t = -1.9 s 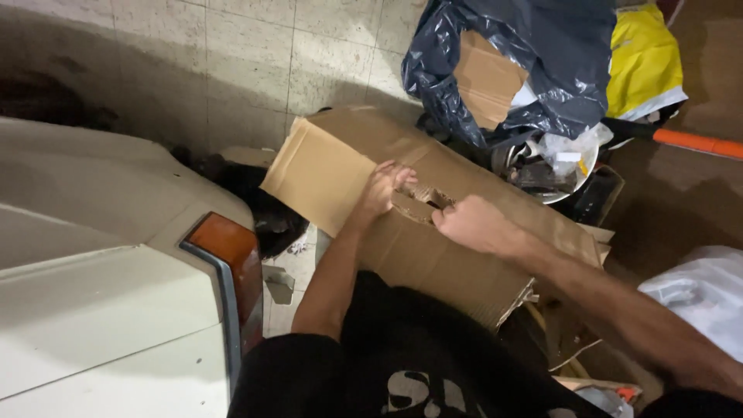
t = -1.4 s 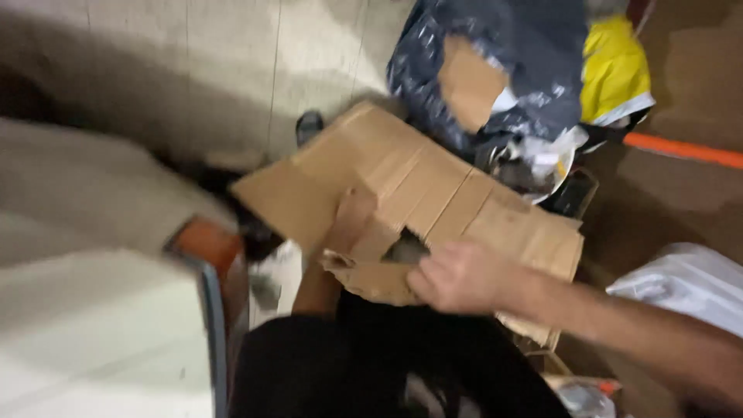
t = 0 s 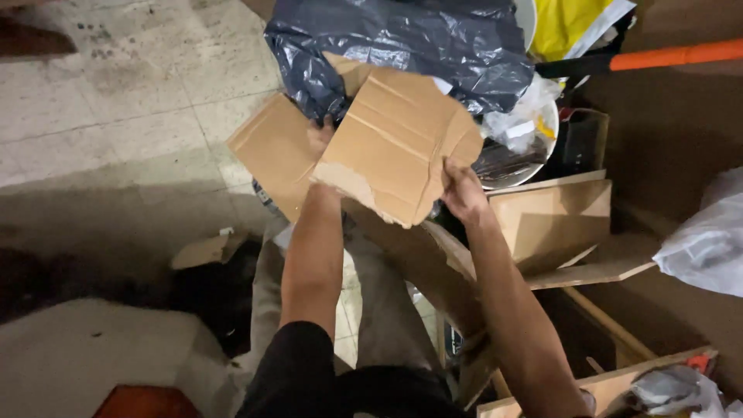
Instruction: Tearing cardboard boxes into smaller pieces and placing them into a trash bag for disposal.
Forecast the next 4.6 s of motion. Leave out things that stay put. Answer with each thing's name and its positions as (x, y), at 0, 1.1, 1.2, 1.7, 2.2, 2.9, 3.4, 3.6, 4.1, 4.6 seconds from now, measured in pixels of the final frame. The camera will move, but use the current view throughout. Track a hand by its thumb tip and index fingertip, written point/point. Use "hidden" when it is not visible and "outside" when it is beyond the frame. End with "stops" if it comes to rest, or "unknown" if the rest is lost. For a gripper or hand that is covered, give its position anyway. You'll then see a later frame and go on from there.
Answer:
large brown cardboard box: (424, 265) (424, 265) (424, 265) (397, 244) (378, 250) (403, 289) (474, 202) (501, 298) (506, 296) (482, 299)
black trash bag: (395, 52) (455, 108) (454, 105) (395, 130) stops
squarish creased cardboard piece: (397, 144) (429, 75) (442, 82) (418, 151) stops
wide torn cardboard panel: hidden hidden hidden hidden hidden hidden (144, 257) (101, 273) (138, 279) (114, 258)
left hand: (343, 108)/(327, 115) (339, 211)/(333, 191) (340, 205)/(334, 183) (341, 236)/(332, 211) (310, 234)/(300, 205) (293, 254)/(291, 238) (289, 211)/(280, 226) (194, 200)/(196, 206) (61, 151)/(75, 167) outside
right hand: (447, 156)/(444, 158) (427, 125)/(430, 121) (435, 111)/(425, 104) (412, 219)/(414, 211) (391, 246)/(392, 238) (301, 241)/(310, 233) (300, 261)/(314, 253) (303, 313)/(317, 316) (467, 359)/(457, 344) (557, 253)/(558, 288)

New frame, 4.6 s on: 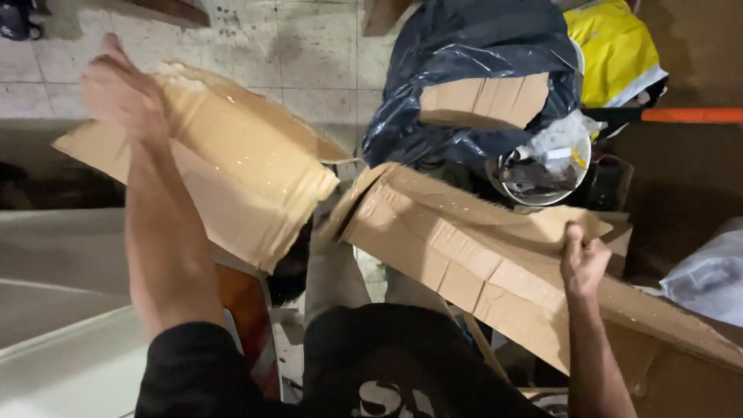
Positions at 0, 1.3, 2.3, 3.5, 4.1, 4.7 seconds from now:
large brown cardboard box: (505, 267) (486, 262) stops
wide torn cardboard panel: (226, 163) (237, 151) (251, 147) (416, 164) (404, 242) (357, 212)
left hand: (109, 36)/(128, 79) outside/(105, 25) (321, 83)/(315, 113) (374, 140)/(354, 125) (413, 205)/(399, 185) (460, 217)/(438, 215)
right hand: (578, 227)/(574, 258) (350, 195)/(360, 188) (355, 130)/(353, 150) (470, 126)/(490, 107) (405, 169)/(411, 178) (466, 115)/(467, 135)

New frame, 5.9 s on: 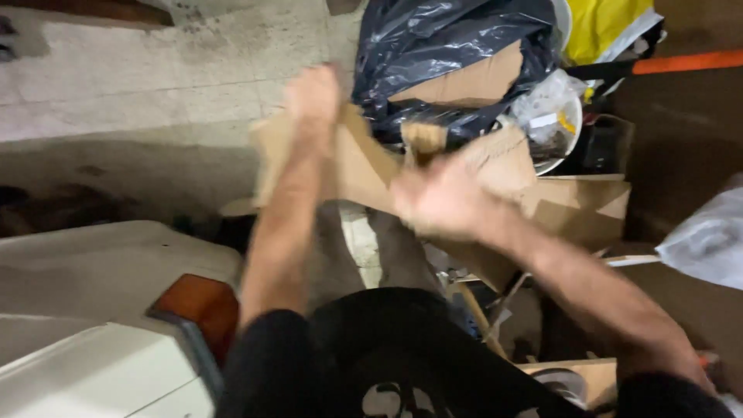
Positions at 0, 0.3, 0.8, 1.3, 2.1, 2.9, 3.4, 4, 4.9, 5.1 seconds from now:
large brown cardboard box: (464, 250) (464, 250) (464, 250) (464, 250) (464, 250) (464, 250) (436, 199) (393, 206) (362, 190) (380, 197)
black trash bag: (453, 60) (453, 60) (453, 60) (475, 3) (470, 2) (470, 47) (425, 41) stops
wide torn cardboard panel: (342, 160) (287, 136) (488, 96) (440, 65) (414, 30) hidden hidden hidden hidden hidden
ragged cardboard scrap: (493, 165) (535, 218) (507, 198) (481, 140) (430, 80) (435, 94) (449, 64) stops
left hand: (323, 99)/(329, 94) (245, 66)/(224, 67) (430, 79)/(412, 72) (371, 62)/(368, 46) outside (430, 40)/(438, 18) (323, 109)/(327, 97) (339, 168)/(317, 114) (217, 105)/(208, 88) (251, 114)/(267, 90)
right hand: (412, 169)/(407, 176) (546, 167)/(558, 197) (492, 128)/(483, 130) (456, 76)/(443, 85) (453, 71)/(478, 72) (430, 58)/(436, 70) (356, 183)/(358, 146) (411, 168)/(415, 169) (415, 131)/(419, 82) (266, 130)/(270, 79)

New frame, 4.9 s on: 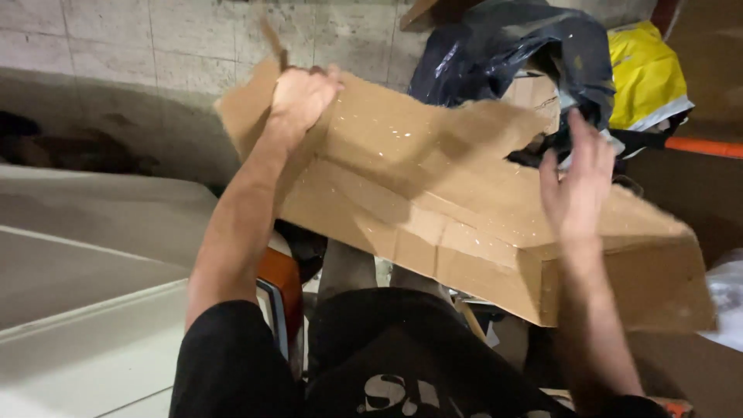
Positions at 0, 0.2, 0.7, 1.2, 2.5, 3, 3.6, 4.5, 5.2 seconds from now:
large brown cardboard box: (453, 197) (484, 207) (487, 228) (503, 209) (508, 199) (512, 207) (486, 168) (576, 189) (544, 159)
left hand: (335, 92)/(331, 75) (372, 108)/(391, 90) (369, 158)/(403, 120) (365, 161)/(367, 170) (390, 144)/(374, 153) (347, 130)/(330, 134) (324, 126)/(295, 110) (371, 178)/(355, 179) (406, 161)/(390, 162)
right hand: (534, 157)/(555, 118) (399, 126)/(420, 84) (418, 87)/(465, 97) (392, 160)/(393, 143) (374, 194)/(377, 193) (389, 204)/(393, 197) (440, 211)/(433, 204) (386, 210)/(391, 162) (405, 189)/(419, 189)

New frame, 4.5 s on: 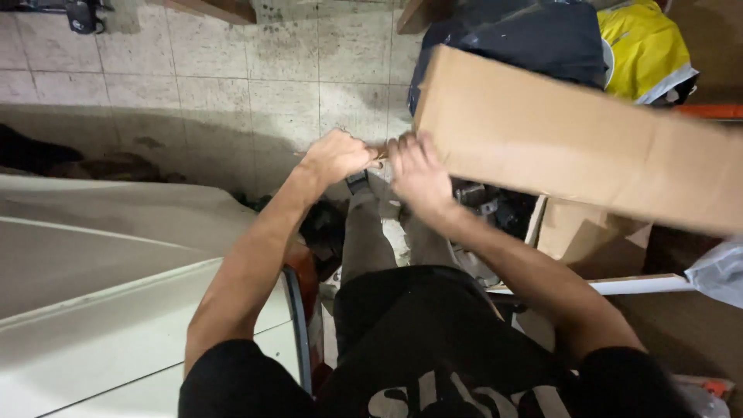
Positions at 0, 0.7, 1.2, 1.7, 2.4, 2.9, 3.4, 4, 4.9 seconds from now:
large brown cardboard box: (557, 145) (527, 120) (571, 128) (612, 190) (609, 199) (655, 193) (682, 157) (642, 164) (602, 148)
small cardboard flap: hidden hidden (351, 188) (268, 146) (501, 125) (493, 134) hidden hidden hidden
left hand: (375, 163)/(360, 166) (405, 143)/(391, 146) (359, 132)/(352, 136) (224, 73)/(226, 99) (491, 117)/(488, 111) (494, 110)/(484, 94) (548, 184)/(512, 153) (500, 186)/(480, 157) (459, 178)/(436, 181)
right hand: (390, 191)/(390, 144) (406, 169)/(420, 169) (437, 220)/(461, 225) (572, 256)/(599, 273) (606, 257)/(645, 283) (633, 254)/(667, 273) (604, 126)/(629, 143) (502, 119)/(522, 132) (487, 147)/(467, 132)

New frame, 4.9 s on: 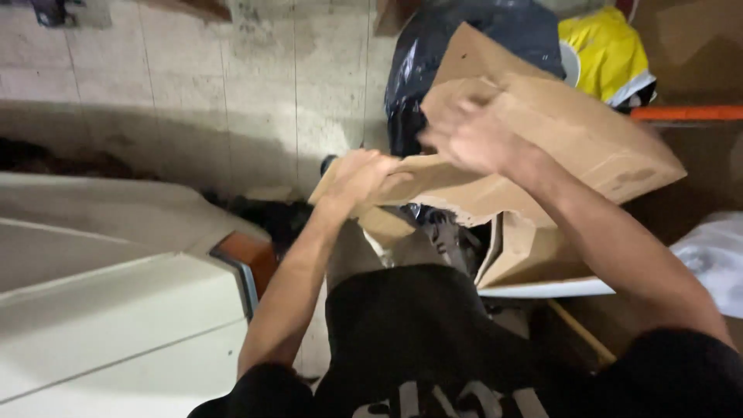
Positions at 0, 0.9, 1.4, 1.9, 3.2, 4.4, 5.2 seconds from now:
large brown cardboard box: (546, 145) (540, 144) (589, 159) (622, 142) (640, 135) (641, 135) (631, 130)
black trash bag: (447, 52) (447, 52) (447, 52) (447, 52) (482, 49) (491, 64) (451, 68)
folded cardboard piece: hidden (367, 169) (340, 172) (410, 173) (443, 85) (484, 94) (449, 90)
left hand: (412, 175)/(392, 177) (415, 137)/(405, 141) (319, 119)/(304, 119) (382, 113)/(371, 127) (459, 59)/(452, 63) (451, 19)/(475, 23) (503, 66)/(482, 55)
right hand: (442, 144)/(421, 129) (428, 144)/(431, 150) (465, 199)/(469, 202) (536, 199)/(536, 203) (584, 201)/(572, 203) (562, 197)/(558, 200) (560, 192)/(555, 196)

